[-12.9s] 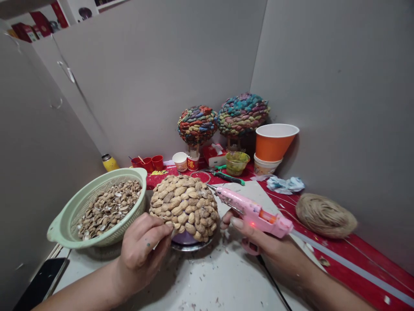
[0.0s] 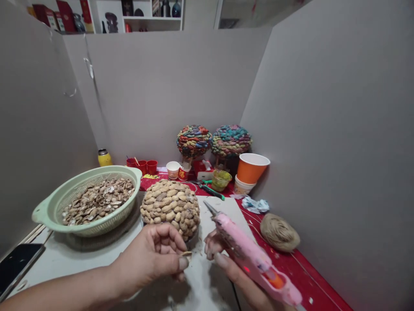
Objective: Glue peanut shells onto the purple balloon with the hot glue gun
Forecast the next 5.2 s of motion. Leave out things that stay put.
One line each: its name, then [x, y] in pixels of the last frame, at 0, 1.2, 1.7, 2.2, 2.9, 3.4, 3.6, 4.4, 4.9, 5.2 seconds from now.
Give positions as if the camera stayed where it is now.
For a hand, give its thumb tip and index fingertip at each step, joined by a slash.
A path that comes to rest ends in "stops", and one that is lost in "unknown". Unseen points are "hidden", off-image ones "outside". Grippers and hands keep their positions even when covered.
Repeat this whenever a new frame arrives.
pink hot glue gun: [249, 254] [238, 270] [234, 266] [231, 262] [234, 262] [236, 262] [235, 269] [211, 273] [216, 275] [256, 260]
peanut shell: [186, 254] [168, 247] [164, 228] [165, 225] [167, 229] [198, 270] [203, 282] [186, 284] [187, 279] [177, 270]
left hand: [194, 268]/[181, 254] [166, 253]/[162, 245] [159, 230]/[168, 228] [158, 230]/[167, 225] [161, 236]/[165, 227] [197, 271]/[193, 268] [205, 285]/[199, 275] [194, 299]/[189, 286] [186, 280]/[184, 278] [172, 272]/[177, 275]
right hand: [213, 253]/[213, 254] [206, 265]/[211, 275] [203, 265]/[209, 274] [204, 259]/[211, 273] unknown

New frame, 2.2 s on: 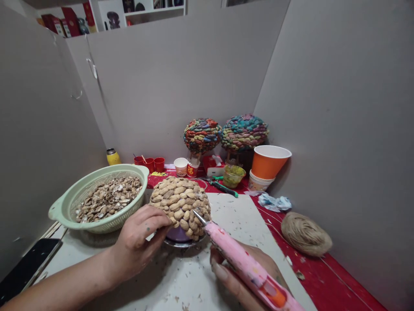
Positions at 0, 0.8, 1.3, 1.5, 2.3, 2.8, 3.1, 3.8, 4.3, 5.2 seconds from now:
pink hot glue gun: [246, 267] [249, 267] [251, 267] [251, 275] [223, 277] [229, 280] [276, 266] [246, 258] [230, 258] [254, 281]
peanut shell: [172, 224] [174, 228] [208, 273] [214, 287] [196, 288] [197, 282] [186, 270] [196, 249] [200, 254] [196, 249]
left hand: [164, 228]/[173, 224] [168, 236]/[172, 226] [206, 276]/[202, 271] [216, 292]/[209, 280] [204, 305]/[199, 290] [196, 282]/[193, 280] [181, 272]/[187, 276] [199, 251]/[195, 244] [197, 257]/[201, 254] [200, 250]/[190, 241]

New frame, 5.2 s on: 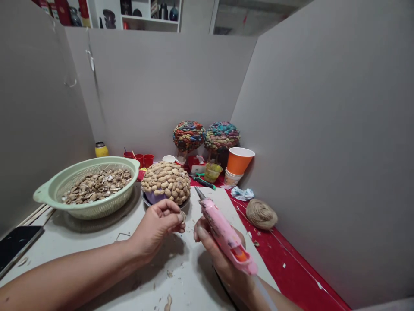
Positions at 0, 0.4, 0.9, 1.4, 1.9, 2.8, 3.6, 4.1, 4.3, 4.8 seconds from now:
pink hot glue gun: [224, 233] [208, 226] [212, 225] [222, 217] [212, 221] [222, 213] [209, 217] stops
peanut shell: [182, 218] [183, 223] [187, 224] [185, 223] [189, 224] hidden [190, 226] [187, 227] [184, 220] [161, 222]
left hand: [186, 217]/[178, 213] [182, 223]/[180, 220] [188, 223]/[177, 216] [188, 223]/[186, 218] [194, 228]/[183, 220] [183, 225]/[184, 229] [192, 233]/[187, 229] [190, 232]/[185, 228] [188, 227]/[180, 220] [162, 223]/[161, 219]
right hand: [197, 227]/[200, 236] [189, 226]/[191, 230] [192, 224]/[195, 238] [202, 215]/[203, 217] [193, 223]/[197, 226] [201, 215]/[204, 227] [193, 221]/[192, 235] [193, 223]/[190, 237] [193, 221]/[190, 235] [200, 219]/[195, 228]

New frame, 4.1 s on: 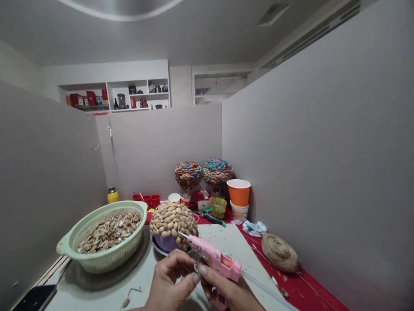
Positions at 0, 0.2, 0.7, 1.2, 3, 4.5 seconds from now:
pink hot glue gun: [214, 257] [215, 257] [214, 256] [210, 284] [206, 294] [210, 299]
peanut shell: [197, 269] [192, 259] [172, 265] [172, 277] stops
left hand: [199, 273]/[195, 270] [195, 266]/[189, 260] [172, 265]/[172, 262] [169, 279]/[170, 273] [171, 278]/[167, 274] [171, 277]/[166, 272]
right hand: [200, 262]/[203, 283] [200, 260]/[203, 281] [205, 256]/[206, 271] [198, 292]/[216, 303] [196, 302]/[206, 309] [195, 302]/[211, 309]

